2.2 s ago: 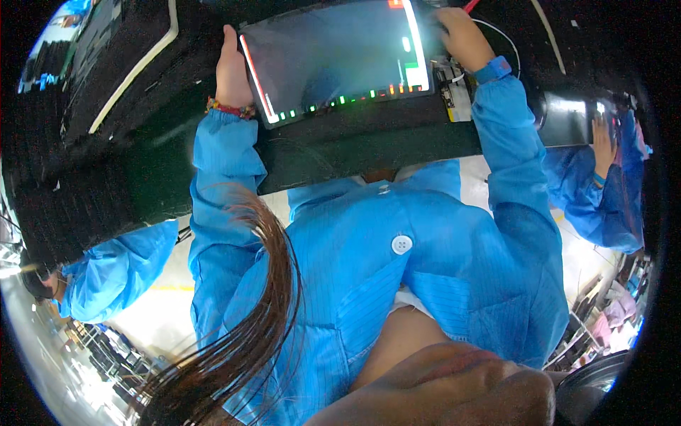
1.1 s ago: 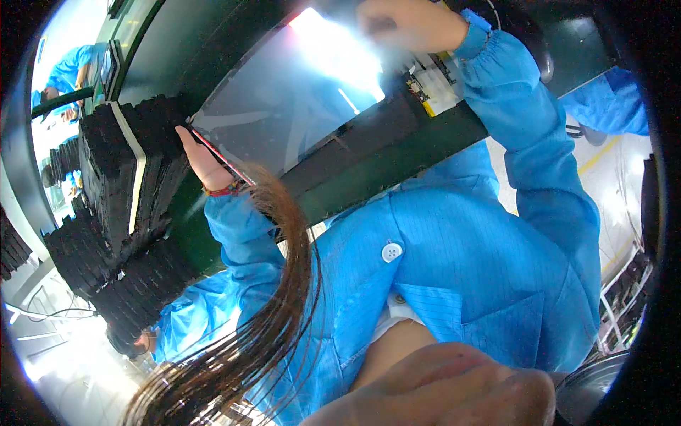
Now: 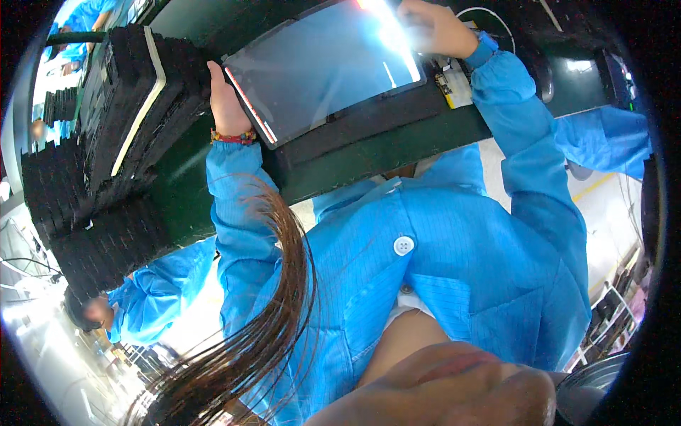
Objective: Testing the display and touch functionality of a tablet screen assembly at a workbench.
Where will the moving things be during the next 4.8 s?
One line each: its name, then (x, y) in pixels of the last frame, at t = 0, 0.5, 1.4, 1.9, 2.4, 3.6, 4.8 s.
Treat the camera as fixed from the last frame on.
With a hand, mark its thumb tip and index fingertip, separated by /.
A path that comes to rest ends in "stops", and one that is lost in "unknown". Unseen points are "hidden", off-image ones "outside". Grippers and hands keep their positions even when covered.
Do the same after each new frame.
tablet screen assembly: (322, 70) (324, 70) (310, 79) (324, 73) (324, 70) (324, 70) (266, 113)
white USB cable: (498, 18) (498, 18) (498, 18) outside outside outside outside
left hand: (211, 63)/(252, 52) (211, 64)/(248, 54) (213, 64)/(246, 57) (214, 65)/(248, 56) (215, 62)/(252, 53) (215, 58)/(244, 48) (212, 147)/(196, 133)
right hand: (411, 45)/(407, 29) (412, 45)/(408, 29) (409, 68)/outside (450, 11)/(443, 6) (450, 25)/(447, 19) (445, 52)/(439, 22) (460, 37)/(469, 9)

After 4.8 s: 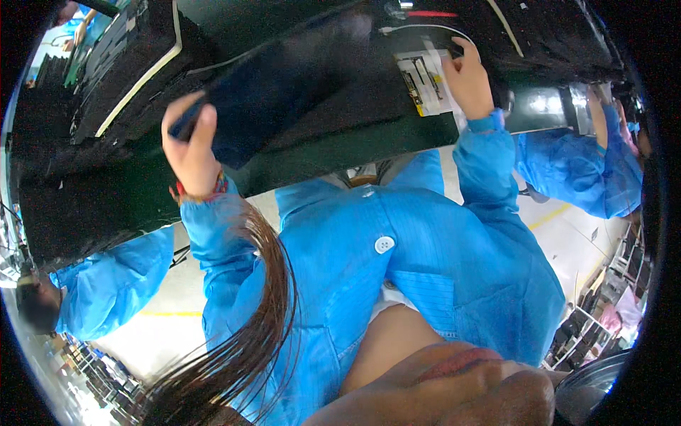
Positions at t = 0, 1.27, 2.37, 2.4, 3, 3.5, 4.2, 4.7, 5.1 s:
tablet screen assembly: (271, 87) (306, 42) outside outside outside stops
red pen: (430, 14) (466, 4) outside outside outside (409, 12) (417, 3) stops
black foam pad: (335, 106) (346, 82) outside outside outside stops
left hand: (213, 110)/(202, 95) (328, 95)/(333, 69) (291, 11)/outside (291, 11)/outside (280, 3)/outside (286, 4)/(285, 2) outside outside outside
right hand: (436, 60)/(447, 38) outside outside outside outside (429, 11)/outside outside outside outside

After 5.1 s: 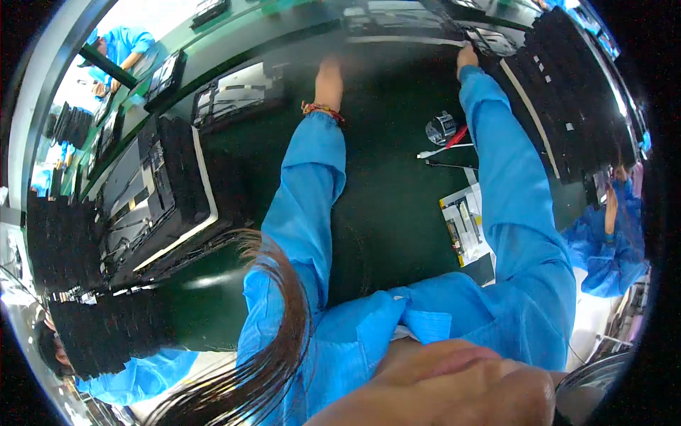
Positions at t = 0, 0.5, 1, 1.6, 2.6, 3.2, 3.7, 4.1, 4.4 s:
tablet screen assembly: (399, 20) (359, 18) (369, 29) hidden (78, 148) (74, 153) (132, 164) (368, 329) (393, 317)
stack of screens and black foam pads: (400, 51) (371, 51) (377, 68) (490, 120) (101, 241) (127, 233) stops
black foam pad: hidden hidden hidden hidden hidden hidden (139, 287) (379, 305) (380, 304)
left hand: (338, 56)/(337, 52) (320, 49)/(328, 49) (296, 62)/(310, 66) (315, 62)/(334, 50) (63, 231)/(68, 230) (65, 217)/(55, 212) (49, 323)/(44, 284) (278, 332)/(276, 275) (308, 290)/(305, 262)
right hand: (472, 42)/(470, 50) (441, 37)/(425, 40) (428, 47)/(421, 47) (515, 50)/(489, 43) (137, 104)/(141, 103) (81, 121)/(99, 100) (284, 43)/outside (482, 235)/(464, 220) (477, 251)/(466, 238)

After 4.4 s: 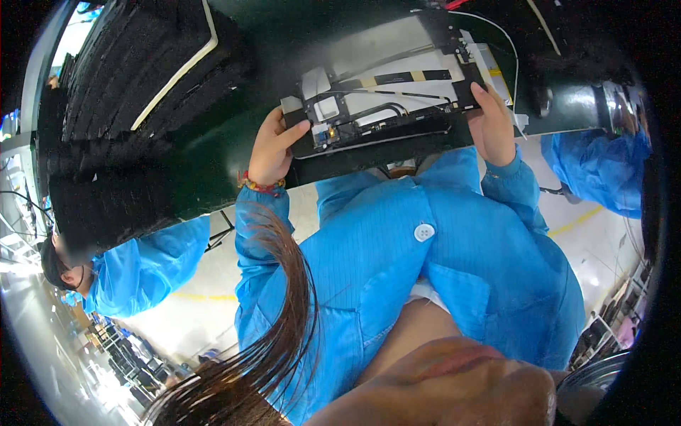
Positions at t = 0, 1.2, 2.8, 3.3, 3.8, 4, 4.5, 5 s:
tablet screen assembly: (381, 91) (393, 154) (369, 98) (360, 99) (336, 94) (337, 88) (345, 86) (343, 88)
black flex cable: hidden (448, 119) (489, 56) (467, 62) (438, 62) (444, 72) (432, 88) (432, 90)
left hand: (305, 123)/(303, 104) (356, 189)/(369, 175) (309, 92)/(312, 85) (439, 139)/(455, 117) (427, 99)/(426, 76) (459, 86)/(452, 64) (438, 84)/(434, 80) (439, 86)/(435, 82)
right hand: (475, 86)/(462, 76) (451, 130)/(417, 100) (470, 54)/(473, 49) (478, 66)/(477, 61) (465, 74)/(452, 67) (462, 71)/(455, 63) (455, 73)/(451, 68) (453, 77)/(450, 70)

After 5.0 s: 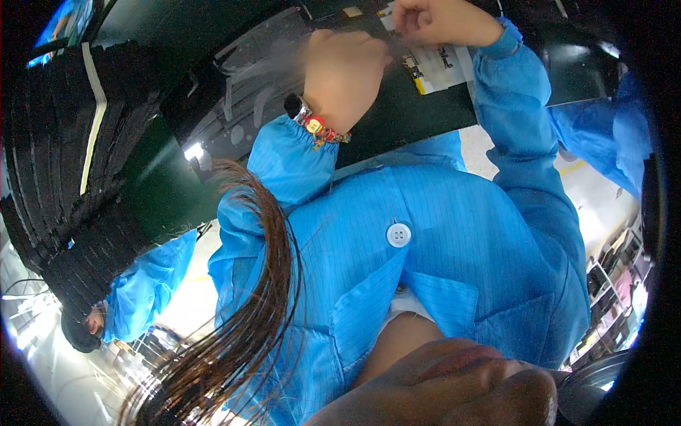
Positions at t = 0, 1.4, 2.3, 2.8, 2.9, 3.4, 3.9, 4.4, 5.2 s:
tablet screen assembly: (261, 91) (279, 107) (267, 102) (267, 102) (267, 102) (266, 105) (267, 103) (268, 103) (273, 107)
left hand: (387, 59)/(382, 53) (318, 44)/(290, 28) (369, 57)/(363, 43) unknown
right hand: (408, 43)/(403, 33) (386, 34)/(376, 27) (387, 18)/(387, 17) (398, 20)/(394, 16) (387, 16)/(389, 17) (384, 15)/(389, 18) (385, 14)/(392, 18) (404, 33)/(392, 18) (393, 32)/(389, 21)

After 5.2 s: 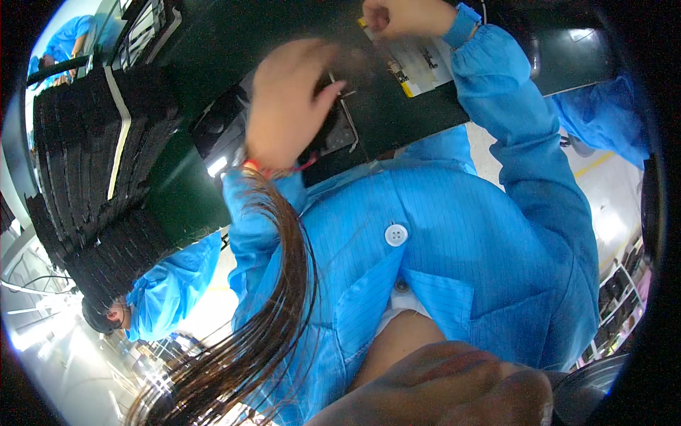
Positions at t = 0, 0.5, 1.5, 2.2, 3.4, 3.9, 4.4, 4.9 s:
tablet screen assembly: (271, 122) (276, 116) (289, 97) (267, 100) (280, 91) (266, 103) (259, 115) (279, 96)
left hand: (328, 83)/(326, 49) (212, 152)/(197, 143) (177, 93)/(207, 78) (176, 81)/(216, 57) (201, 89)/(215, 62) (226, 101)/(229, 57) (201, 85)/(219, 64) (236, 87)/(231, 58)
right hand: (379, 41)/(376, 31) (392, 16)/(392, 11) outside (305, 164)/(312, 140) (203, 126)/(193, 120) (356, 70)/(313, 20) (205, 115)/(186, 106) outside

